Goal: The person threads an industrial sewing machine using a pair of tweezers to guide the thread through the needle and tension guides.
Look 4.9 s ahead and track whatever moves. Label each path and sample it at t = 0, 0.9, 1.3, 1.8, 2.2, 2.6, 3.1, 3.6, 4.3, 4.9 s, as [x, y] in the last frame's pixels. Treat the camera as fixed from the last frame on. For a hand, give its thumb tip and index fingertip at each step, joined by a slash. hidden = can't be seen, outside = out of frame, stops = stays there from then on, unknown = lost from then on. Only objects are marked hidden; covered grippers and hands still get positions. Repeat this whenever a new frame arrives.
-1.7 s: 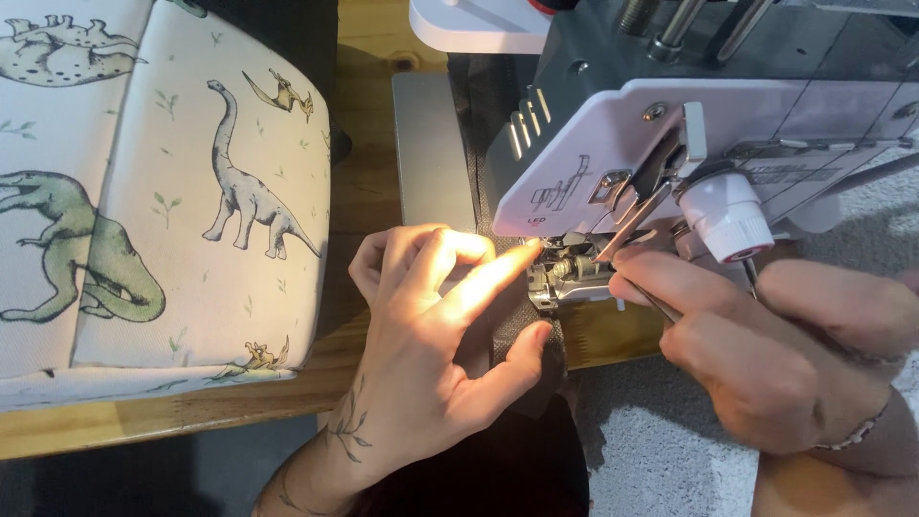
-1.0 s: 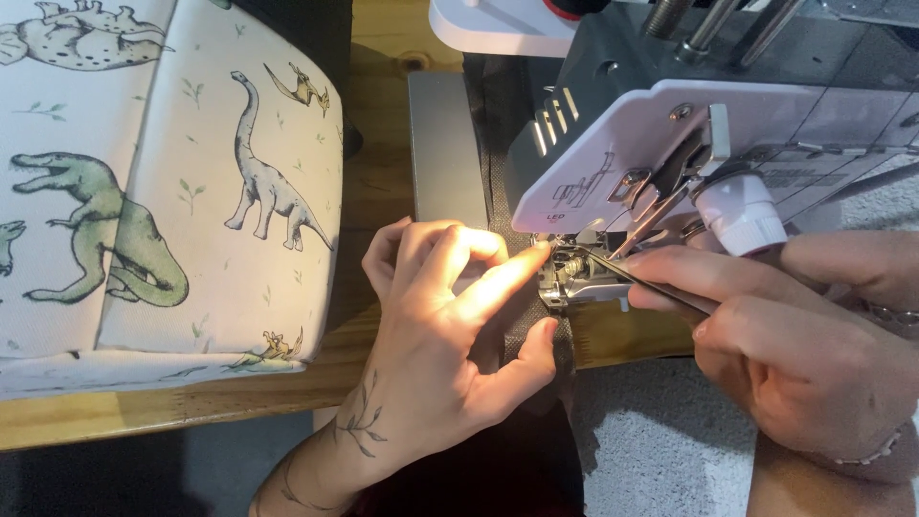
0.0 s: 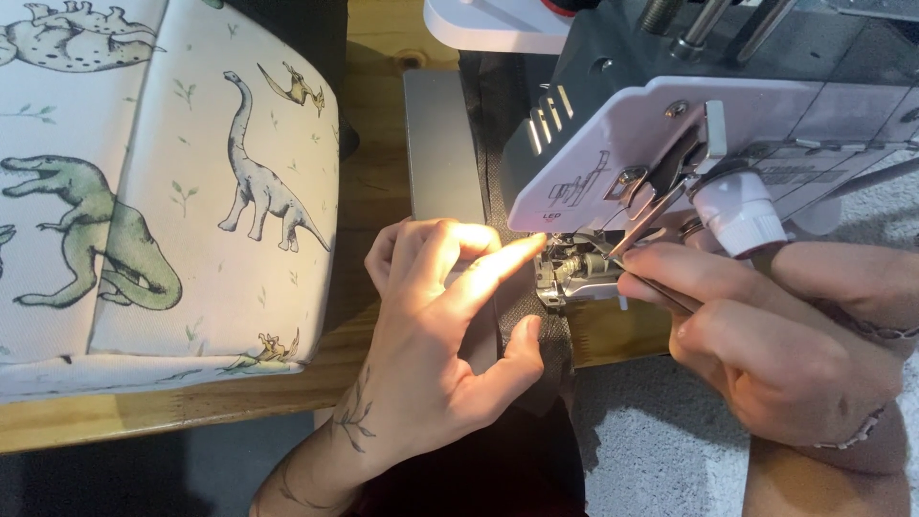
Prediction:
metal tweezers: [656, 290] [889, 363] hidden hidden hidden hidden [499, 280] [491, 288] [464, 288] [740, 361]
left hand: [535, 324]/[538, 242] [460, 397]/[465, 339] [462, 386]/[467, 356] [444, 375]/[455, 359] [424, 386]/[437, 371] [429, 393]/[441, 376] [432, 386]/[435, 372] [428, 390]/[434, 374] [431, 393]/[442, 377] [451, 452]/[448, 405]
right hand: [627, 276]/[697, 354] [717, 337]/[709, 308] [737, 360]/[726, 332] unknown

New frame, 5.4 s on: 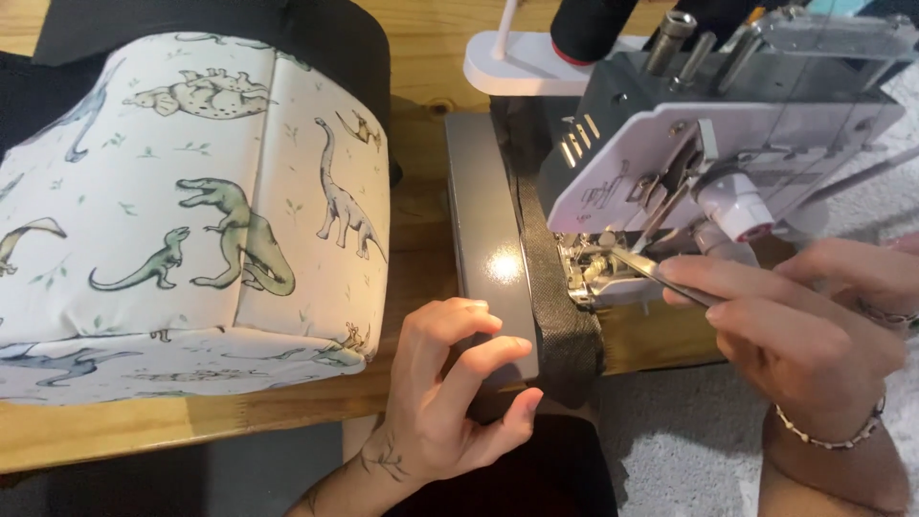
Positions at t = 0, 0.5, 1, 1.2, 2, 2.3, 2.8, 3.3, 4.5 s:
metal tweezers: [672, 283] [673, 281] [706, 292] [721, 297] [775, 315] [753, 310] [707, 295] [694, 301] [680, 289]
left hand: [537, 390]/[521, 347] [533, 378]/[517, 340] [514, 204]/[526, 173] [554, 196]/[540, 175] [508, 126]/[524, 124] [455, 113]/[465, 105] [463, 128]/[484, 120] [504, 187]/[475, 210] [585, 237]/[481, 198]
right hand: [712, 293]/[718, 297] [697, 302]/[701, 288] [662, 219]/[653, 260] [656, 179]/[642, 264] [737, 293]/[822, 301] [768, 306]/[819, 291] [729, 306]/[756, 298] [699, 294]/[723, 304] [699, 302]/[721, 304]

